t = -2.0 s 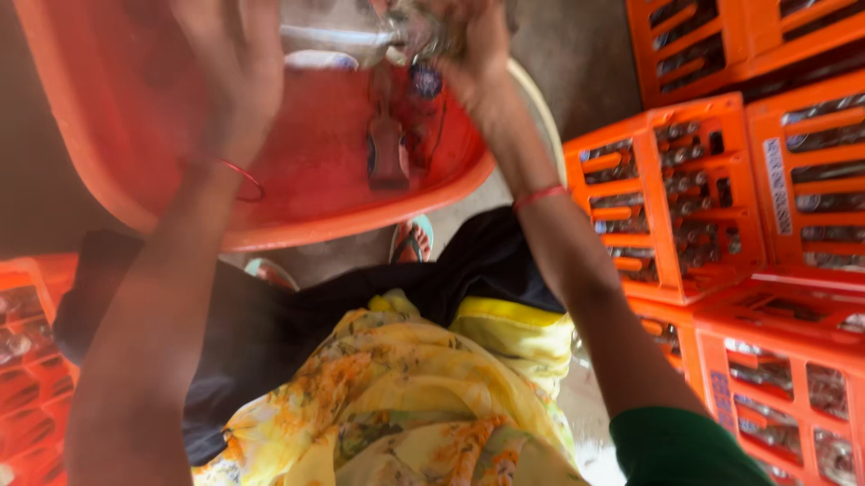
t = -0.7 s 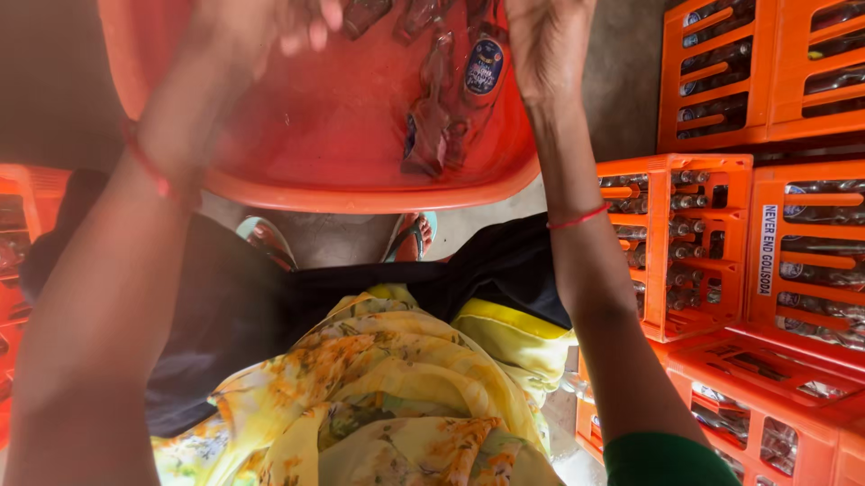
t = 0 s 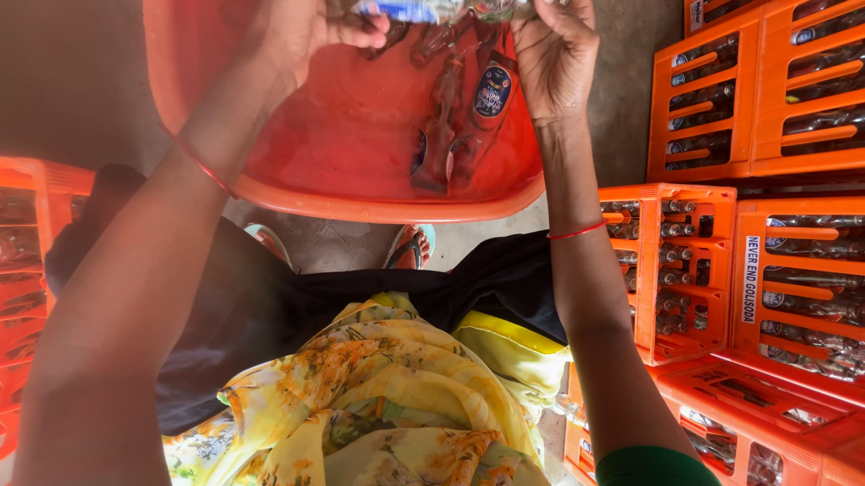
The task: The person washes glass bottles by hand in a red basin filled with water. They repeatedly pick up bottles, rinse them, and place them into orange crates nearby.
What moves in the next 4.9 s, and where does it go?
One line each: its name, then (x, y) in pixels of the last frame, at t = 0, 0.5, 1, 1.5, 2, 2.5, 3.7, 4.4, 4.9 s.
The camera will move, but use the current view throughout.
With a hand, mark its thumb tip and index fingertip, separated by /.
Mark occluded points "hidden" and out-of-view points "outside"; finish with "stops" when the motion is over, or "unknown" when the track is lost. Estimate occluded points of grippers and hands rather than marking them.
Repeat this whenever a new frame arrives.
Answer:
clear glass soda bottle with blue label: (439, 8) (437, 17) (435, 18) (441, 18) (439, 12) (411, 2) (390, 11) (371, 5) (349, 9)
left hand: outside outside/(377, 5) outside/(391, 0) outside/(396, 3) outside outside outside outside outside
right hand: (548, 3)/outside (522, 38)/outside (524, 41)/(514, 3) (520, 40)/(516, 1) (521, 29)/outside outside (454, 41)/(424, 48) (474, 20)/(463, 36) (440, 58)/(418, 56)

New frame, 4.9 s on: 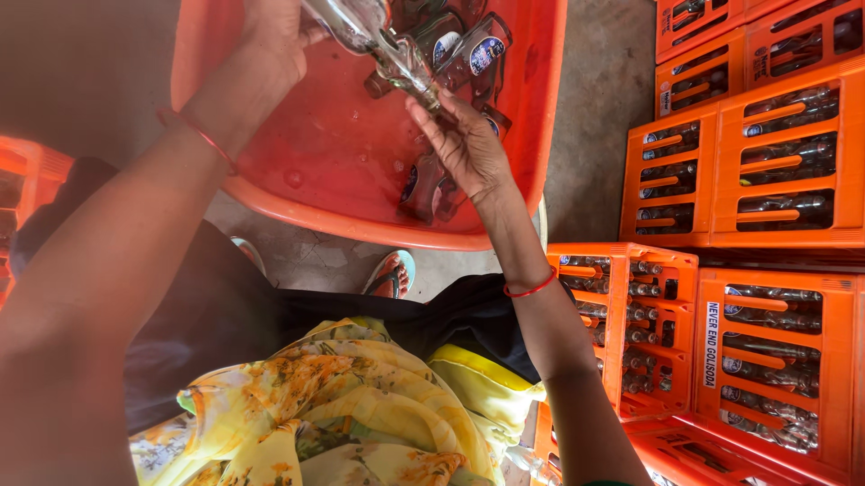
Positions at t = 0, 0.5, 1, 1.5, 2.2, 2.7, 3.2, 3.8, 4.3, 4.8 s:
clear glass soda bottle with blue label: (372, 38) (380, 40) (389, 35) (379, 37) (407, 38) (427, 49) (406, 49) stops
left hand: outside outside outside/(335, 13) outside (374, 6)/(380, 6) (385, 77)/(377, 18) (370, 80)/(362, 21) (376, 78)/outside (382, 77)/outside (379, 80)/(394, 7)
right hand: (448, 92)/(428, 88) (449, 91)/(428, 90) (480, 73)/(464, 58) (466, 90)/(445, 67) (466, 92)/(459, 72) (504, 73)/(538, 23) (511, 79)/(490, 58) (507, 82)/(490, 74) (495, 86)/(483, 80) (478, 86)/(451, 81)

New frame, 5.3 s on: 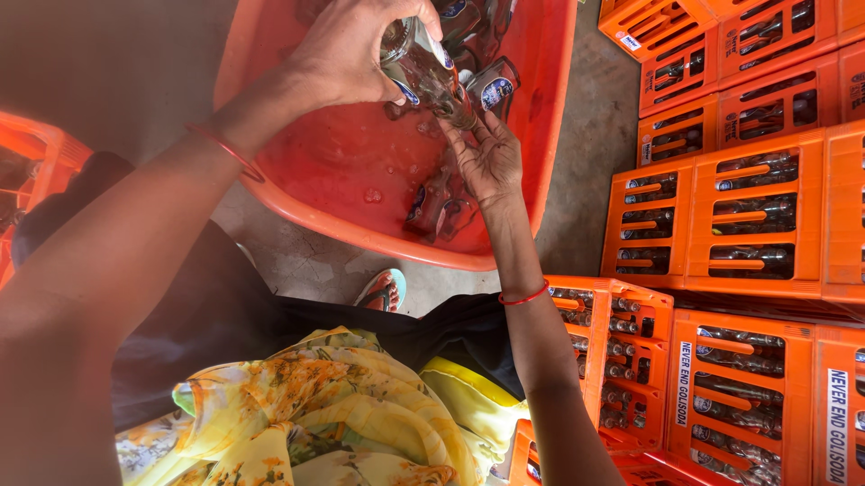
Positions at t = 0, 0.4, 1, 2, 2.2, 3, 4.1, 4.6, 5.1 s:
clear glass soda bottle with blue label: (427, 73) (429, 73) (427, 166) (387, 176) (390, 169) hidden hidden hidden (473, 117)
left hand: (404, 100)/(431, 36) (408, 98)/(436, 39) (398, 167)/(432, 164) (330, 63)/(334, 52) (337, 63)/(338, 54) (363, 147)/(370, 120) (259, 9)/outside (324, 58)/(310, 43) (332, 56)/(325, 43)
right hand: (491, 113)/(463, 110) (494, 108)/(470, 107) (420, 149)/(433, 109) (376, 154)/(385, 110) (371, 142)/(380, 105) unknown

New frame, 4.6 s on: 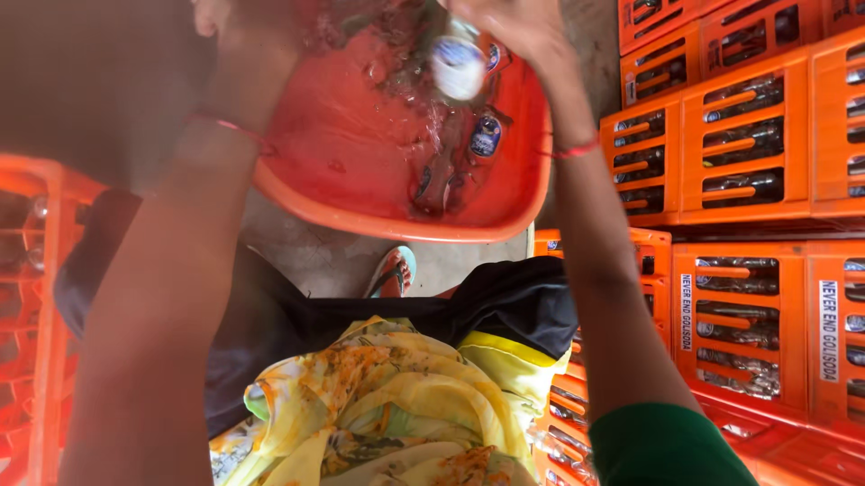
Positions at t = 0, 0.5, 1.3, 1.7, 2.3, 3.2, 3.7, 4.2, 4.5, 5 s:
clear glass soda bottle with blue label: hidden (441, 71) (476, 84) (475, 85) (477, 84) (495, 43) outside outside outside outside
clear glass soda bottle with blue label: hidden hidden hidden hidden hidden hidden hidden (306, 88) (306, 88) (353, 62)
left hand: (302, 49)/(283, 37) (309, 45)/(299, 34) (298, 39)/(294, 29) (295, 37)/(297, 29) (297, 34)/(305, 26) (423, 130)/(419, 90) (279, 1)/outside outside outside outside

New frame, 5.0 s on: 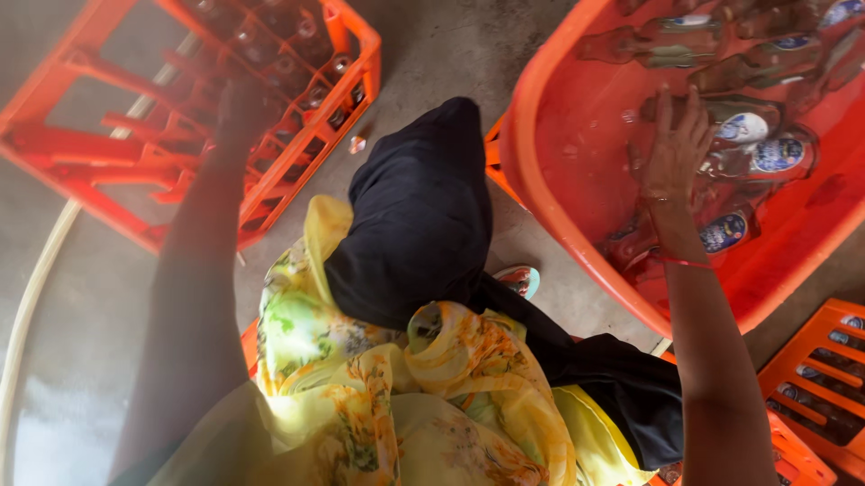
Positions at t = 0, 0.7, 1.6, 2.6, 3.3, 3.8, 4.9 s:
clear glass soda bottle with blue label: (257, 115) (555, 219) stops
clear glass soda bottle with blue label: (716, 119) outside outside (798, 156) (642, 160) outside outside
left hand: (229, 81)/(231, 75) (672, 181)/(746, 84) (723, 229)/(759, 211) (666, 205)/(657, 191) (591, 172)/(599, 138) (617, 180)/(619, 133) (781, 3)/(761, 35)
right hand: (630, 141)/(661, 94) (796, 101)/(805, 94) (852, 201)/(836, 147) (766, 91)/(740, 90) (600, 120)/(608, 118) (823, 113)/outside outside

